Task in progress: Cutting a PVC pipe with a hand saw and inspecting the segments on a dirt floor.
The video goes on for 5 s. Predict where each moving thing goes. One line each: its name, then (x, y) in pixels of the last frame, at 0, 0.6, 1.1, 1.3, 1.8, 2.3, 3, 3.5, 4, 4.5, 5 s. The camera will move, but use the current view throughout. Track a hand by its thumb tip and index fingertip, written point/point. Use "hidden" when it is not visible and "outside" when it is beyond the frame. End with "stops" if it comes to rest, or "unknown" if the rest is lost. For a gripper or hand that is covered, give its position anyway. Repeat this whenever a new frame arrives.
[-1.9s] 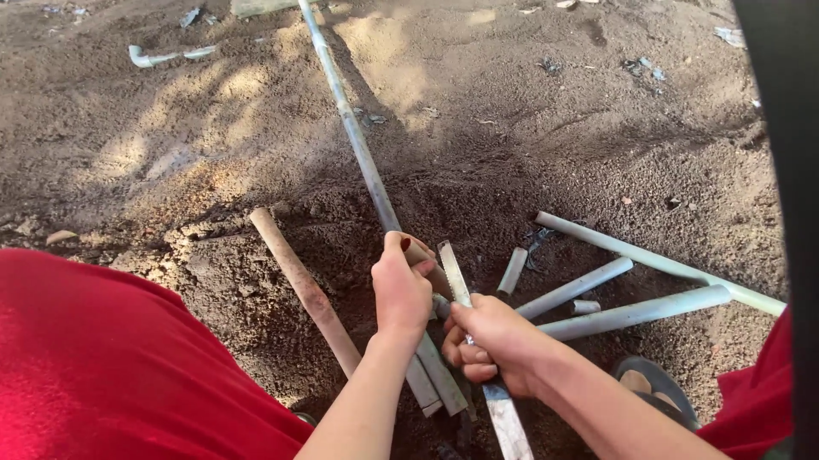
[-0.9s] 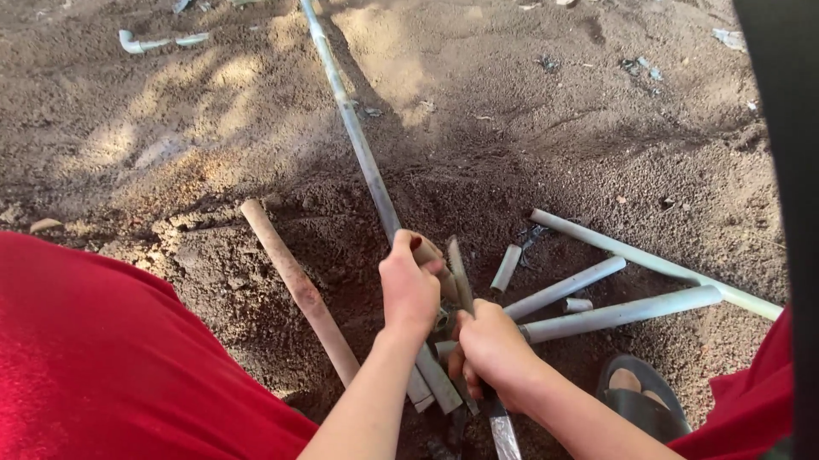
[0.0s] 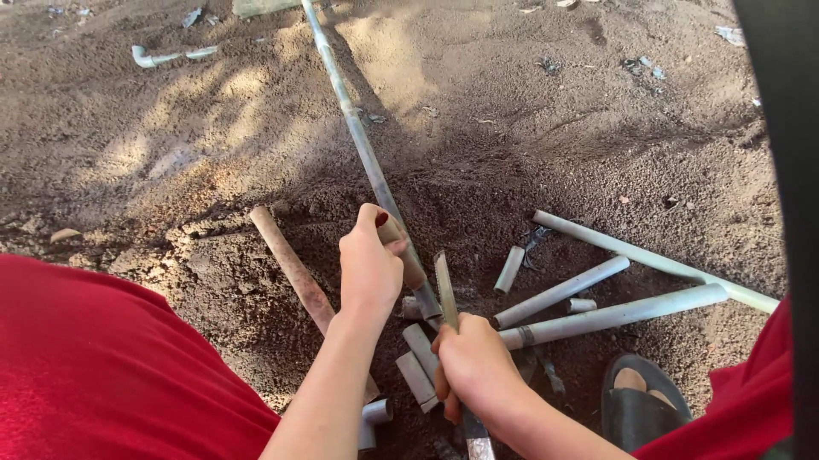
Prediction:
hand saw with taped handle: (458, 358) (459, 357) (463, 340) (454, 353) (455, 343) (460, 336) (464, 322) (466, 330) (464, 334) (463, 331) (478, 308)
left hand: (387, 254)/(396, 227) (391, 252)/(401, 234) (398, 260)/(406, 237) (386, 251)/(389, 232) (399, 247)/(395, 229) (394, 255)/(389, 229) (407, 244)/(402, 223) (406, 247)/(399, 224) (400, 249)/(397, 224) (399, 250)/(392, 224) (409, 234)/(390, 226)
right hand: (450, 334)/(436, 354) (443, 311)/(431, 340) (441, 288)/(433, 315) (437, 308)/(426, 339) (438, 297)/(428, 326) (437, 292)/(427, 320) (434, 274)/(430, 303) (447, 288)/(438, 321) (445, 295)/(438, 328) (441, 292)/(435, 322) (432, 275)/(440, 290)

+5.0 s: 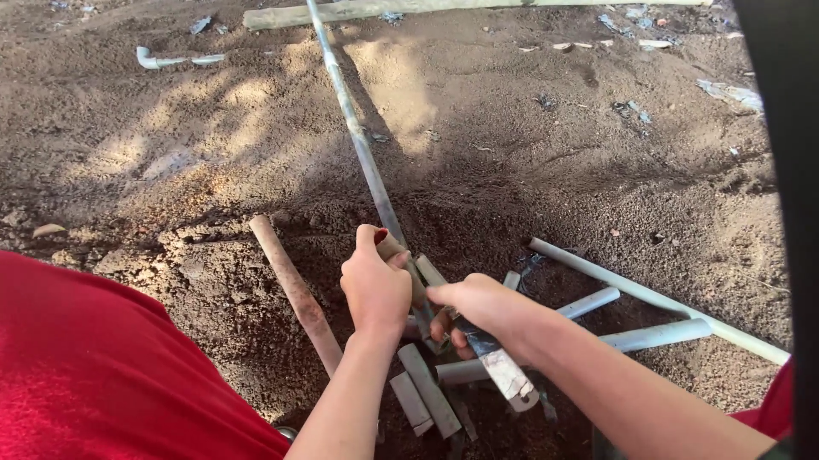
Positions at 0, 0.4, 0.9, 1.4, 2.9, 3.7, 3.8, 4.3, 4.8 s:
short brown pipe piece: (401, 264) (403, 263) (403, 264) (402, 262) (398, 266) (398, 260) (401, 260) (402, 263) (435, 200)
hand saw with taped handle: (471, 330) (477, 348) (467, 351) (463, 356) (438, 333) (447, 338) (445, 328) (468, 347) (546, 290)
left hand: (407, 250)/(388, 241) (397, 258)/(388, 236) (394, 262)/(387, 235) (395, 259)/(384, 235) (389, 265)/(384, 242) (385, 268)/(386, 234) (392, 263)/(390, 237) (387, 268)/(388, 234) (400, 184)/(398, 172)
right hand: (428, 293)/(433, 309) (460, 333)/(440, 335) (465, 335)/(440, 346) (466, 355)/(441, 359) (445, 347)/(412, 328) (454, 352)/(429, 324) (447, 339)/(416, 321) (471, 361)/(470, 326) (543, 316)/(524, 306)

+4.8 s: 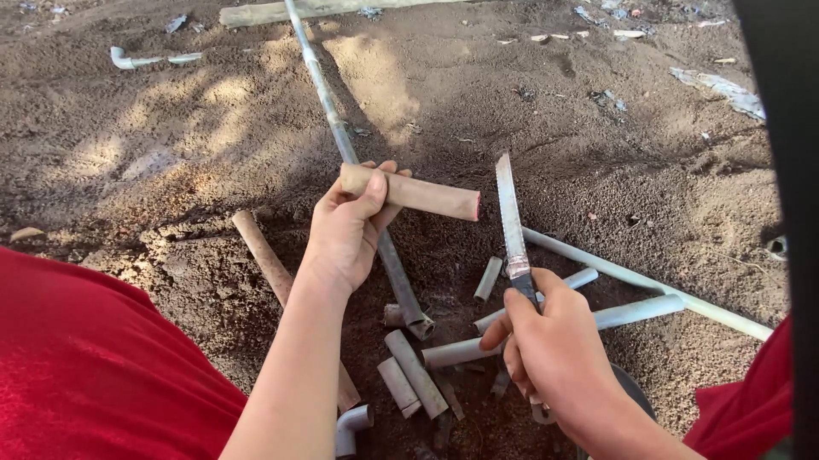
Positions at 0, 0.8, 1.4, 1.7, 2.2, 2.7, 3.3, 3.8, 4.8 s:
short brown pipe piece: (411, 192) (428, 244) (463, 228) (454, 228) (503, 222) (501, 242) (509, 299) (474, 311) (461, 320)
hand saw with taped handle: (520, 275) (503, 250) (528, 257) (517, 259) (526, 265) (497, 270) stops
left hand: (376, 177)/(375, 166) (399, 213)/(404, 219) (475, 227)/(483, 222) (457, 228)/(472, 219) (492, 262)/(508, 222) (494, 271)/(498, 250) (465, 234)/(460, 235) (449, 227)/(470, 245) (448, 223)/(474, 255)
right hand: (517, 299)/(500, 292) (486, 259)/(479, 293) (482, 283)/(491, 277) (477, 272)/(482, 271) (490, 277)/(495, 287) (455, 274)/(472, 238) (485, 256)/(474, 278) (443, 296)/(438, 312) (438, 277)/(427, 305)

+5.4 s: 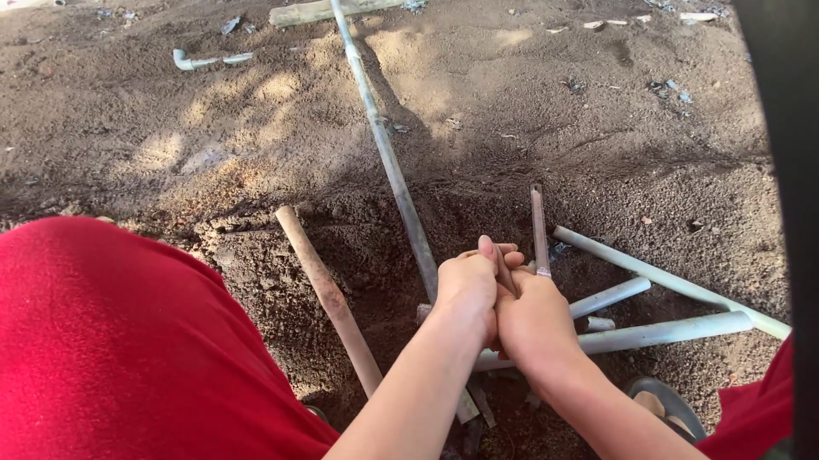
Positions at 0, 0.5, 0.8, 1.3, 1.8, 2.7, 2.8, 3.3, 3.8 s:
short brown pipe piece: (508, 287) (515, 333) (521, 340) (535, 311) (539, 348) (533, 350) (533, 349) (529, 348) (526, 357)
left hand: (487, 243)/(508, 248) (470, 252)/(498, 258) (476, 251)/(504, 260) (498, 218)/(547, 239) (513, 253)/(537, 261) (492, 264)/(506, 273) (490, 263)/(505, 276) (484, 266)/(497, 276) (487, 276)/(499, 285)
right hand: (484, 279)/(477, 310) (484, 282)/(477, 316) (483, 279)/(479, 321) (517, 241)/(502, 273) (514, 286)/(502, 300) (506, 290)/(495, 312) (503, 298)/(488, 321) (491, 297)/(482, 331) (491, 310)/(491, 351)

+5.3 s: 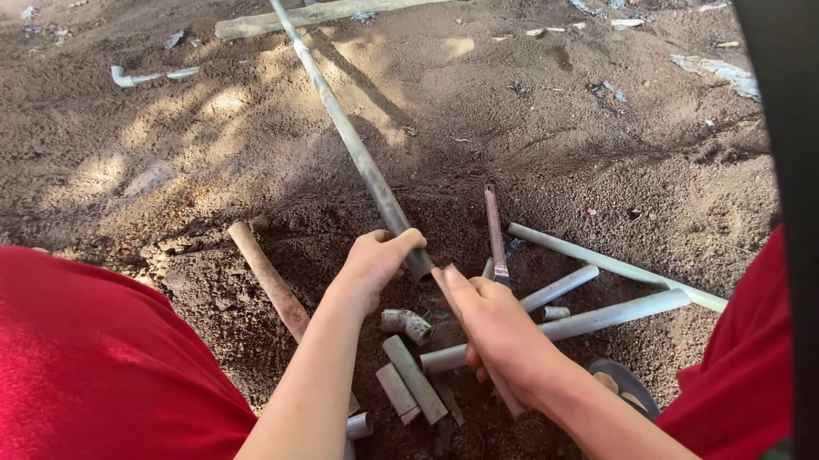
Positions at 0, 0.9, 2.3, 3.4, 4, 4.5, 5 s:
short brown pipe piece: (481, 342) (459, 351) (447, 348) (445, 343) (440, 344) (503, 323) (491, 297)
long grey PVC pipe: (349, 135) (338, 120) (342, 115) (341, 115) (341, 117) (338, 122) (339, 127)
left hand: (415, 241)/(414, 250) (413, 234)/(425, 237) (414, 223)/(431, 222) (415, 217)/(437, 217) (418, 215)/(438, 217) (419, 231)/(421, 241) (438, 238)/(397, 206)
right hand: (454, 270)/(449, 316) (452, 278)/(420, 306) (449, 263)/(421, 284) (450, 256)/(415, 276) (449, 263)/(423, 277) (469, 268)/(453, 272) (488, 216)/(463, 248)

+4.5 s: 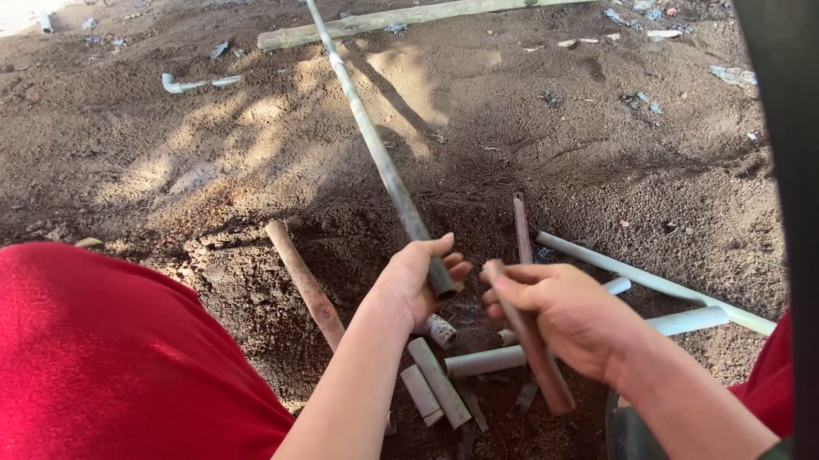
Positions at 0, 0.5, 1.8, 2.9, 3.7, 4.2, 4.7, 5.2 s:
short brown pipe piece: (527, 336) (515, 309) (518, 352) (507, 379) (502, 382) (496, 355) (511, 330) (514, 326)
long grey PVC pipe: (369, 133) (369, 137) (367, 148) (367, 148) (368, 148) (383, 138) (385, 125) (387, 127)
left hand: (443, 240)/(444, 250) (462, 248)/(422, 215) (484, 259)/(499, 270) (469, 302)/(482, 306) (435, 300)/(417, 308) (461, 248)/(464, 254) (434, 205)/(458, 195) (438, 207)/(461, 206)
right hand: (494, 279)/(477, 283) (515, 228)/(488, 259) (492, 299)/(483, 306) (469, 318)/(464, 339) (473, 320)/(468, 355) (465, 288)/(459, 313) (483, 256)/(468, 270) (487, 253)/(475, 266)

